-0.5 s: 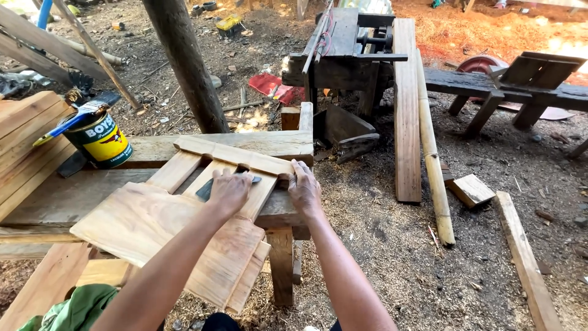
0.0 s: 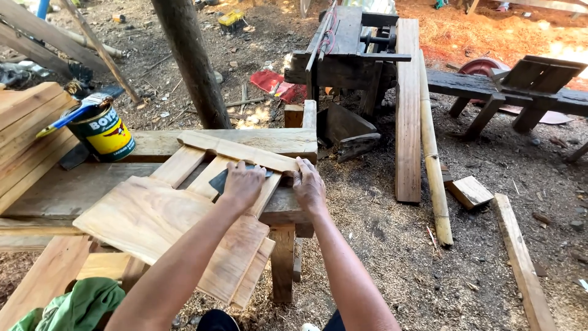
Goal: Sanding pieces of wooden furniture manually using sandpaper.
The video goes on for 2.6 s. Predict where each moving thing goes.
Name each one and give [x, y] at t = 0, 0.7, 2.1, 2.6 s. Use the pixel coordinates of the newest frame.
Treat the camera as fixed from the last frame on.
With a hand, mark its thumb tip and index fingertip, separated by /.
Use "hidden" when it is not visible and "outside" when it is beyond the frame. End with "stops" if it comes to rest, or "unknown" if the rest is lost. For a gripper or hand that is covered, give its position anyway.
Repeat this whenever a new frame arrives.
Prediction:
dark gray sandpaper: [228, 178] [228, 199] [178, 214] [164, 205]
left hand: [255, 181]/[253, 183] [260, 194]/[260, 196] [209, 217]/[218, 203] [202, 202]/[202, 200]
right hand: [293, 170]/[299, 157] [293, 169]/[299, 156] [265, 171]/[288, 158] [253, 165]/[282, 150]

